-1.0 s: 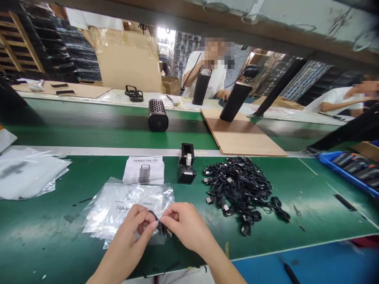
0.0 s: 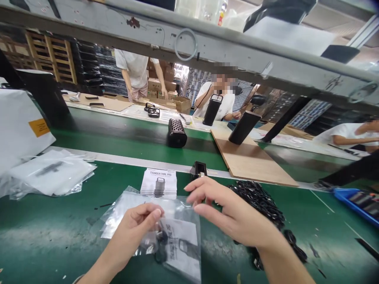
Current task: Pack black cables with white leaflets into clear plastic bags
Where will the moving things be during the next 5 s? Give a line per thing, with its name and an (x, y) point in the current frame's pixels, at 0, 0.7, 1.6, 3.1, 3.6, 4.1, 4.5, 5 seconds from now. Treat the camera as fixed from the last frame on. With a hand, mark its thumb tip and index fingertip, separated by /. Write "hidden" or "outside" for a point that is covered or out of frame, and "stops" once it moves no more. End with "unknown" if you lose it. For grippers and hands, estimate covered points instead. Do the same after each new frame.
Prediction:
clear plastic bag: (176, 243) (173, 227) (178, 224) (170, 229) hidden hidden hidden hidden
coiled black cable: (161, 245) (163, 238) (169, 233) (167, 248) hidden hidden hidden hidden
white leaflet: (181, 248) (179, 232) (185, 233) (172, 237) hidden hidden hidden hidden
white leaflet: hidden hidden hidden hidden (161, 181) (158, 181) (171, 224) (195, 232)
left hand: (162, 210)/(163, 218) (170, 212)/(170, 216) (168, 205)/(168, 192) (164, 218)/(156, 206) unknown
right hand: (197, 213)/(186, 206) (190, 205)/(188, 199) (200, 211)/(190, 214) (171, 211)/(179, 230) (167, 201)/(166, 191) (167, 188)/(163, 187) (183, 223)/(183, 207) (205, 231)/(200, 229)

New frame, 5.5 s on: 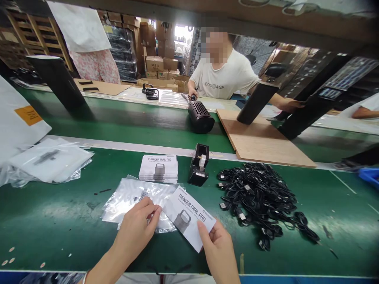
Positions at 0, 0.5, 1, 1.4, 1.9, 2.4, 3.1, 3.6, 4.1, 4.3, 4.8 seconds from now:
clear plastic bag: (141, 202) (145, 203) (147, 205) (150, 204) (150, 204) (150, 204) (149, 205) (148, 204) (145, 206) (139, 207) (129, 211)
white leaflet: (189, 218) (183, 226) (173, 222) (149, 205) (149, 203) (149, 205) (149, 206) (152, 204) (147, 204) (143, 208) (134, 220)
coiled black cable: hidden hidden hidden hidden (229, 184) (216, 200) (185, 212) (176, 212) (161, 212) (154, 213) (127, 214)
left hand: (160, 208)/(160, 218) (166, 220)/(163, 215) (166, 218)/(165, 221) (170, 217)/(168, 223) (170, 211)/(168, 216) (172, 211)/(170, 218) (171, 213)/(171, 218) (170, 216)/(170, 219) (165, 210)/(165, 213) (151, 193)/(151, 196) (116, 195)/(127, 174)
right hand: (199, 219)/(196, 216) (191, 227)/(188, 229) (181, 230)/(178, 226) (166, 210)/(168, 212) (227, 187)/(224, 185) (221, 196)/(223, 193) (196, 207)/(200, 214) (182, 206)/(181, 217) (172, 207)/(169, 223) (150, 210)/(148, 203) (135, 206)/(143, 198)

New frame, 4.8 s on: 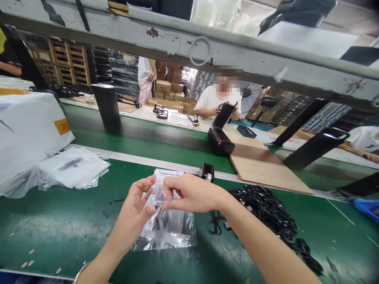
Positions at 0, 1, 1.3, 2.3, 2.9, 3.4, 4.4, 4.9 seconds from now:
clear plastic bag: (166, 211) (181, 221) (181, 251) (183, 230) (182, 223) (184, 219) hidden hidden
white leaflet: (168, 220) (182, 224) (182, 257) (186, 237) (185, 223) (186, 224) hidden hidden
coiled black cable: (159, 217) (178, 234) (167, 262) (178, 238) (178, 229) (182, 227) hidden hidden
left hand: (153, 199)/(153, 184) (179, 215)/(174, 221) (179, 205)/(174, 221) (168, 202)/(172, 201) (178, 207)/(175, 215) (182, 210)/(177, 219) unknown
right hand: (165, 211)/(172, 204) (202, 243)/(204, 239) (211, 277)/(221, 274) (205, 219)/(191, 220) (210, 182)/(207, 189) (191, 208)/(189, 222) unknown

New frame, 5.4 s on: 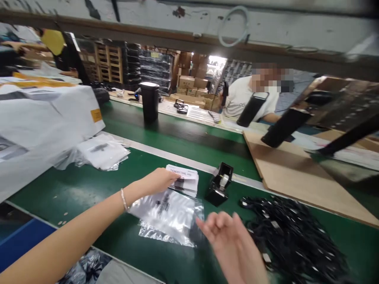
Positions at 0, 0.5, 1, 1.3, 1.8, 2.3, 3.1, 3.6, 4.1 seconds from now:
clear plastic bag: (166, 213) (166, 213) (169, 208) (170, 209) (172, 209) (174, 210) (175, 209) (178, 210) (194, 213)
white leaflet: (182, 178) (215, 220) (221, 236) (212, 238) (202, 243) (168, 213) (170, 212) (175, 214) (187, 207)
coiled black cable: (239, 227) (239, 227) (239, 227) (239, 227) (239, 227) (239, 227) (198, 230) (194, 231) (198, 219)
left hand: (176, 178)/(182, 178) (180, 215)/(182, 212) (186, 215)/(184, 224) (186, 219)/(185, 225) (187, 231)/(187, 236) (191, 233)/(187, 239) (188, 228)/(187, 233) (190, 236)/(190, 244) (196, 238)/(197, 246)

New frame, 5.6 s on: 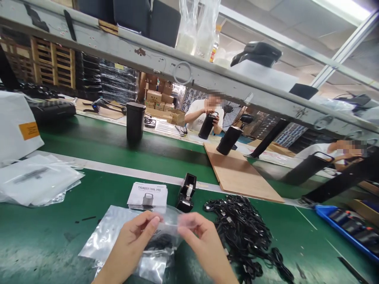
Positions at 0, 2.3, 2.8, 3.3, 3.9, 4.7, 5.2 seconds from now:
clear plastic bag: (107, 234) (107, 234) (107, 234) (107, 234) (123, 236) stops
white leaflet: (148, 195) (148, 195) (147, 196) (124, 221) (187, 245) (175, 268) (158, 244)
right hand: (178, 230)/(180, 214) (192, 204)/(196, 201) (153, 208)/(150, 196) (145, 222)/(138, 218) (201, 249)/(200, 256) (184, 271)/(181, 283) (167, 252)/(169, 255)

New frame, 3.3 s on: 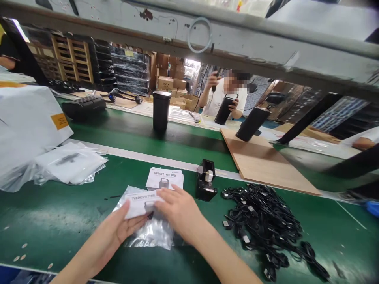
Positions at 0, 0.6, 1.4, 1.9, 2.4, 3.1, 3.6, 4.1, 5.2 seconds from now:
clear plastic bag: (151, 225) (147, 213) (150, 214) (151, 213) (151, 214) (155, 214) (155, 213) (164, 218) (164, 210)
white leaflet: (144, 203) (206, 229) (193, 248) (176, 225) (155, 219) (159, 219) (156, 212) (161, 226) (164, 213)
coiled black cable: hidden hidden hidden (237, 218) (235, 219) (188, 218) (181, 222) (161, 212) (160, 212)
left hand: (137, 207)/(146, 197) (173, 220)/(169, 227) (174, 227)/(172, 227) (178, 229)/(174, 230) (177, 227)/(171, 231) (173, 218)/(170, 221) (169, 212)/(166, 216) (161, 192)/(159, 193) (162, 189)/(165, 189)
right hand: (163, 205)/(156, 201) (220, 235)/(218, 240) (203, 252)/(200, 260) (185, 233)/(187, 236) (245, 228)/(230, 218) (194, 220)/(196, 217) (188, 228)/(191, 225) (166, 211)/(162, 212) (182, 192)/(177, 190)

